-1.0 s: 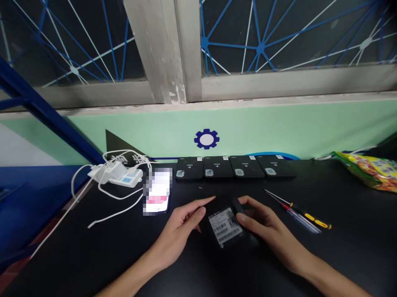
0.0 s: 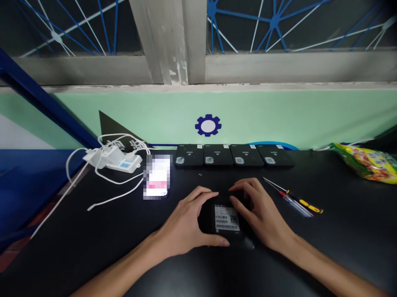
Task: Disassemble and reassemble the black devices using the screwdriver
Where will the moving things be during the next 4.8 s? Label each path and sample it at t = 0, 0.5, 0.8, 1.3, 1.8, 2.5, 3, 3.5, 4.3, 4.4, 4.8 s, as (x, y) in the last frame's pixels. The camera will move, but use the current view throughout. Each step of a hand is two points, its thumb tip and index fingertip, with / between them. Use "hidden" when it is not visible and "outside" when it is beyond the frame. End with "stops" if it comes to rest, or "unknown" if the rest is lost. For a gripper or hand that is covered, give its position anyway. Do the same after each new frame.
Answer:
left hand: (230, 247)/(221, 194) (202, 193)/(200, 184) (198, 190)/(198, 187) (197, 188)/(195, 192) (198, 183)/(197, 186) (200, 189)/(207, 179) (200, 189)/(208, 177) (199, 183)/(210, 181) (204, 187)/(213, 181) (206, 189)/(216, 183) (201, 191)/(221, 189)
right hand: (232, 195)/(230, 191) (193, 174)/(202, 171) (202, 173)/(202, 176) (193, 201)/(199, 201) (195, 196)/(195, 202) (223, 177)/(217, 177) (236, 209)/(241, 208) (239, 214)/(236, 209) (238, 203)/(235, 197) (233, 202)/(230, 197) (211, 214)/(199, 211)

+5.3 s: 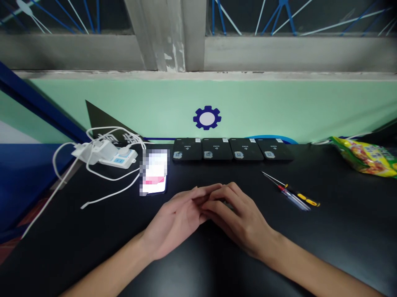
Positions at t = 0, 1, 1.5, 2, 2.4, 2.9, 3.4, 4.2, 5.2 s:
left hand: (201, 187)/(222, 186) (192, 179)/(199, 170) (195, 187)/(204, 177) (197, 182)/(200, 172) (199, 181)/(207, 189) (209, 194)/(212, 193) (214, 197)/(210, 178) (215, 197)/(207, 176) (215, 197)/(205, 179)
right hand: (208, 210)/(202, 210) (215, 194)/(213, 197) (216, 196)/(213, 197) (219, 197)/(212, 196) (220, 198)/(213, 197) (214, 212)/(206, 205) (219, 202)/(211, 201) (217, 202)/(210, 199) (215, 207)/(213, 199)

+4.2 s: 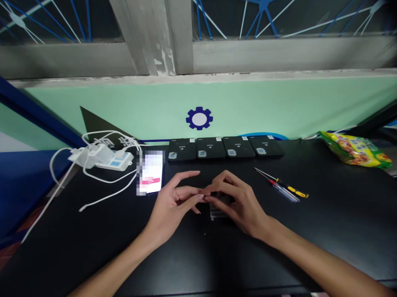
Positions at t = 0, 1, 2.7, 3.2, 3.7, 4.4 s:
right hand: (209, 198)/(202, 196) (207, 202)/(204, 195) (211, 227)/(209, 232) (212, 215)/(212, 218) (210, 221)/(209, 224) (210, 223)/(209, 226)

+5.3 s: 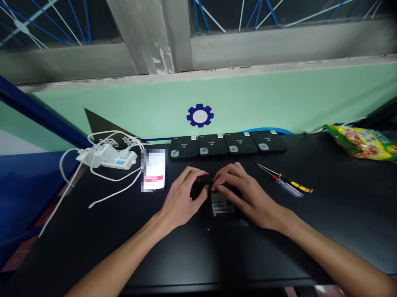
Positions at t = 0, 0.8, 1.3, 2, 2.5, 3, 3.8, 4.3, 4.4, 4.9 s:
yellow and black screwdriver: (291, 182) (299, 171) (256, 159) (253, 170) (255, 177) (250, 177) stops
left hand: (206, 187)/(210, 177) (222, 239)/(226, 182) (222, 238)/(225, 181) (223, 238)/(225, 181) (222, 235)/(227, 184) (221, 234)/(227, 182) (221, 232)/(226, 186) (221, 230)/(225, 183) stops
right hand: (219, 188)/(215, 192) (311, 175)/(306, 172) (266, 132)/(254, 154) (258, 155)/(252, 182) (256, 161)/(242, 187) (253, 165)/(234, 180) (247, 173)/(242, 181) (249, 172)/(241, 178) (248, 177)/(243, 173) (245, 179)/(243, 175)

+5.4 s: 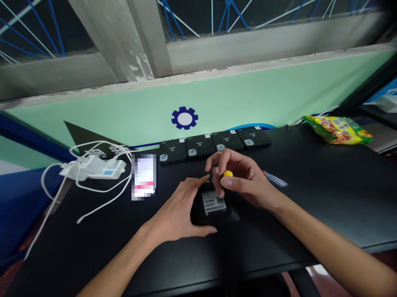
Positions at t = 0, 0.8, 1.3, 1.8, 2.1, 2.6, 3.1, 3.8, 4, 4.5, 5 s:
black device with white barcode label: (215, 204) (215, 204) (215, 204) (215, 209) (215, 211) (216, 214) (214, 214) (209, 199) stops
yellow and black screwdriver: (226, 178) (229, 177) (223, 175) (225, 178) (225, 178) (236, 170) (240, 191) (233, 189) (228, 195) stops
left hand: (214, 230)/(213, 182) (214, 230)/(212, 181) (214, 230)/(214, 180) (211, 230)/(213, 183) (203, 232)/(212, 183) (206, 236)/(219, 186) (206, 235)/(214, 195) (206, 224)/(205, 184) (206, 221)/(203, 184) stops
right hand: (221, 183)/(223, 178) (226, 162)/(223, 178) (219, 172)/(224, 174) (218, 183)/(220, 181) (224, 165)/(215, 190) (239, 153)/(228, 182) (231, 174)/(246, 211) (228, 175)/(234, 204) (231, 188)/(223, 207) (228, 173)/(225, 207) (227, 180)/(216, 204)

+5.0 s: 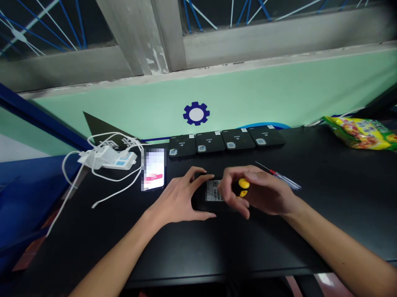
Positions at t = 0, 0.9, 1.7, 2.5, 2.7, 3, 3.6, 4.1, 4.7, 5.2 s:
yellow and black screwdriver: (243, 188) (241, 192) (241, 186) (237, 192) (237, 185) (235, 193) (240, 187) (239, 196) (241, 189) (247, 188)
right hand: (242, 175)/(229, 198) (243, 197)/(235, 191) (240, 178)/(234, 202) (239, 200)/(231, 192) (241, 178)/(229, 195) (238, 204)/(230, 198) (239, 193)/(235, 190) (240, 207)/(235, 200) (240, 191)/(237, 201) (247, 172)/(244, 205)

